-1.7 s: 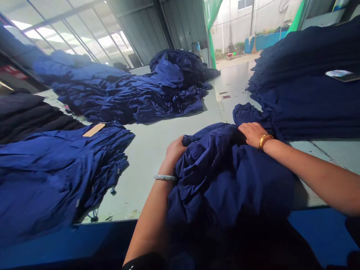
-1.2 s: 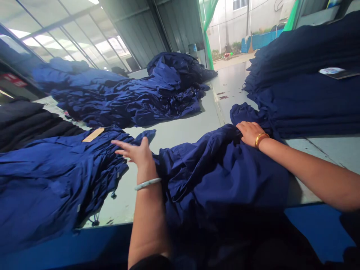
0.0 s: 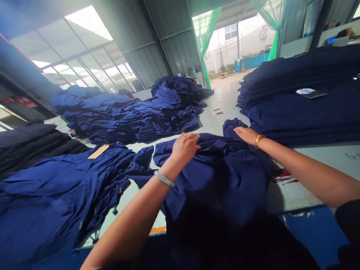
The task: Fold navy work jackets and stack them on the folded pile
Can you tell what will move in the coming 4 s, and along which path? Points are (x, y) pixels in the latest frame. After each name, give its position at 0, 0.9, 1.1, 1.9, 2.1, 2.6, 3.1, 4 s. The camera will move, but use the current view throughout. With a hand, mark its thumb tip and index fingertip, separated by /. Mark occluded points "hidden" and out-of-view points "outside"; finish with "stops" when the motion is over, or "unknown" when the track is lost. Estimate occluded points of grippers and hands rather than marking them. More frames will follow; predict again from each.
navy work jacket: (215, 184) (216, 183) (217, 184) (216, 187) (215, 184) (212, 191) (208, 185) (203, 185)
left hand: (198, 146)/(199, 135) (210, 157)/(206, 148) (212, 156)/(208, 148) (174, 144)/(175, 143) (173, 148)/(173, 145) (171, 150)/(172, 147) (166, 143)/(164, 143) (166, 141)/(162, 140)
right hand: (235, 131)/(233, 131) (232, 134)/(242, 135) (223, 134)/(230, 130) (211, 133)/(211, 134) (210, 139)/(209, 138) (205, 144)/(204, 144) (199, 132)/(199, 130) (199, 131)/(200, 129)

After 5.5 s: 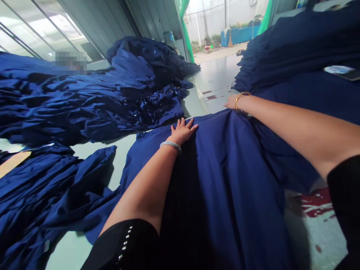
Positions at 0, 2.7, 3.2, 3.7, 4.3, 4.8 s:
navy work jacket: (211, 187) (174, 229) (182, 228) (204, 217) (202, 224) (202, 215)
left hand: (197, 123)/(192, 118) outside outside outside/(78, 269) outside/(85, 269) outside

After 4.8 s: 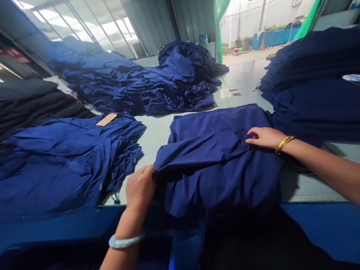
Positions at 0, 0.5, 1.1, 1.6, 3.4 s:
navy work jacket: (220, 161) (224, 160) (227, 158) (227, 159) (217, 152)
left hand: (151, 173)/(155, 173) (156, 162)/(157, 161) (180, 141)/(174, 137) (201, 166)/(191, 150) (253, 154)/(250, 139)

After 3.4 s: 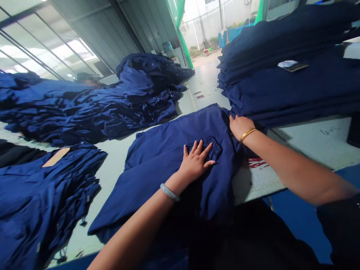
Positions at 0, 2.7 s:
navy work jacket: (177, 169) (186, 174)
left hand: (214, 161)/(211, 144) (211, 115)/(207, 118)
right hand: (226, 123)/(230, 120) (251, 107)/(249, 108)

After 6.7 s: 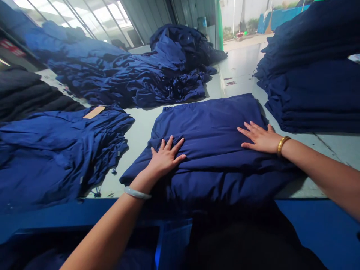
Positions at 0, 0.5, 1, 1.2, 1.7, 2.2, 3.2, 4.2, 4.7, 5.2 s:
navy work jacket: (208, 150) (209, 149) (210, 150) (208, 153) (209, 151) (210, 146) (210, 142) (213, 141) (214, 146) (212, 143)
right hand: (240, 144)/(237, 129) (242, 144)/(238, 127) (243, 143)/(239, 127) (242, 143)/(239, 127) (229, 124)/(228, 115) (236, 119)/(238, 111) (239, 132)/(237, 119) (243, 138)/(242, 123) (256, 209)/(242, 221) (254, 153)/(259, 156)

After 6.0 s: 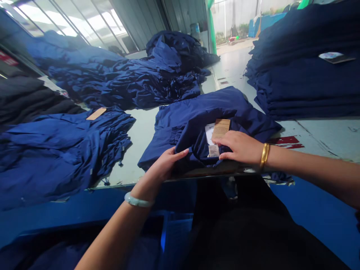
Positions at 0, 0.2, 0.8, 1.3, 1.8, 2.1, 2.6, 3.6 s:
left hand: (193, 150)/(190, 150) (194, 153)/(189, 149) (192, 154)/(187, 148) (190, 154)/(186, 148) (187, 151)/(185, 145) (188, 152)/(185, 145) (188, 151)/(185, 145) (192, 141)/(188, 136)
right hand: (219, 154)/(212, 143) (221, 168)/(215, 166) (218, 157)/(217, 154) (214, 163)/(216, 158) (209, 148)/(209, 151) (217, 148)/(212, 145) (217, 138)/(212, 129) (231, 124)/(238, 126)

